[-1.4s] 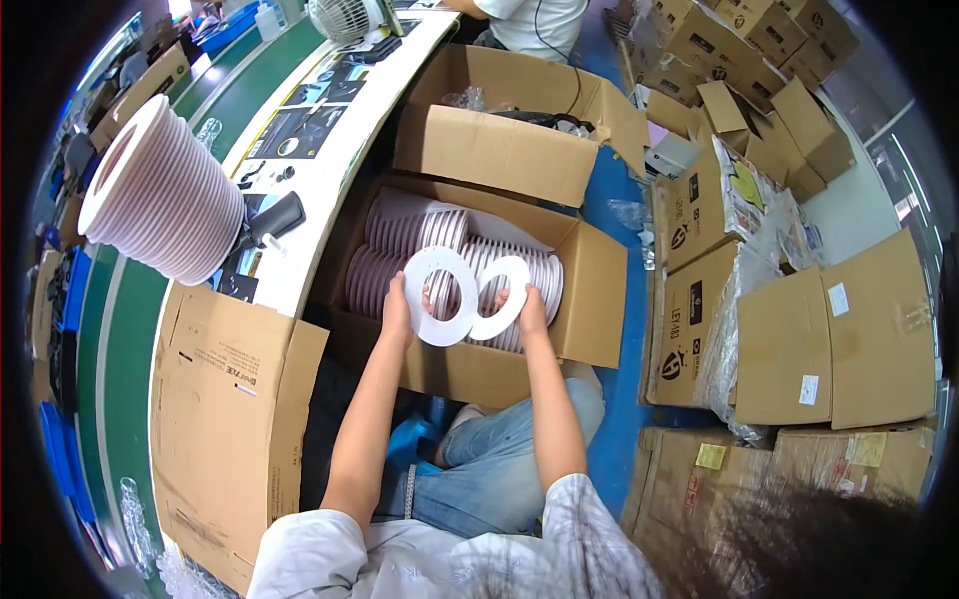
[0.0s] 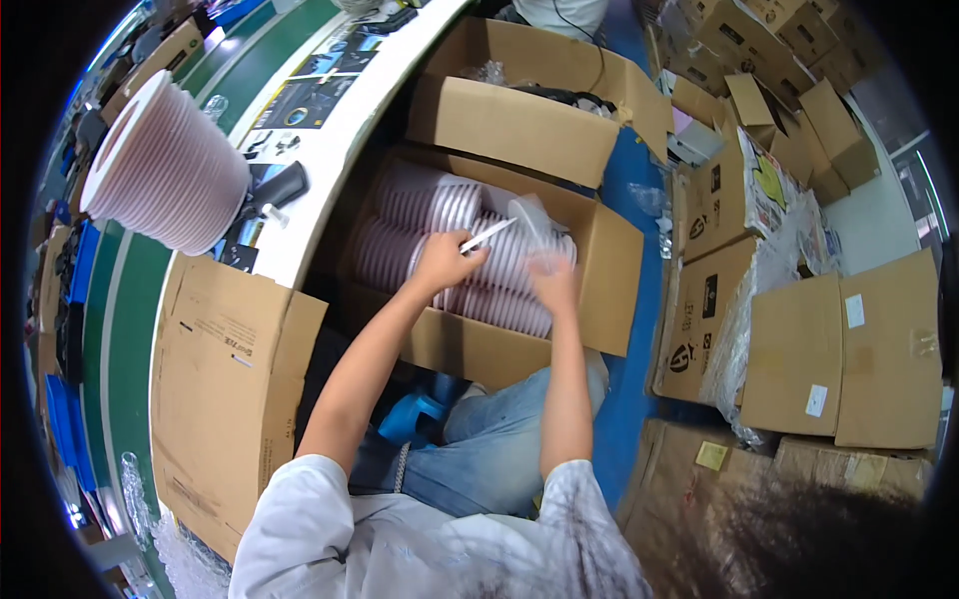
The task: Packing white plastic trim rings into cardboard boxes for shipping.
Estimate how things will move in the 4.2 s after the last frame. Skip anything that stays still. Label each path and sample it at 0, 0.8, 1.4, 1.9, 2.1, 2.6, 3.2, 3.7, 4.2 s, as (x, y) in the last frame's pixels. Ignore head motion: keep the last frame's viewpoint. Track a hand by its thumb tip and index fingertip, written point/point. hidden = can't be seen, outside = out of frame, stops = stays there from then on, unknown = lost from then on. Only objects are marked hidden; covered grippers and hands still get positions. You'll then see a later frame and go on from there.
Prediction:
white plastic trim ring: (487, 235) (474, 238) (466, 249) (484, 207) (463, 202) (456, 218) (523, 247) (551, 318) (242, 307)
white plastic trim ring: (532, 229) (517, 251) (537, 233) (520, 262) (510, 269) (527, 265) (524, 253) (566, 333) (248, 312)
left hand: (482, 249)/(468, 251) (461, 258)/(453, 258) (454, 272)/(449, 267) (465, 252)/(460, 247) (481, 259)/(478, 254) (464, 263)/(457, 253) (474, 239)/(497, 233) (552, 337)/(547, 332) (204, 306)/(172, 260)
right hand: (562, 256)/(567, 257) (528, 269)/(534, 270) (518, 274)/(528, 276) (512, 280)/(507, 275) (512, 281)/(509, 285) (522, 266)/(519, 270) (570, 289)/(594, 265) (593, 311)/(690, 290) (263, 263)/(276, 224)

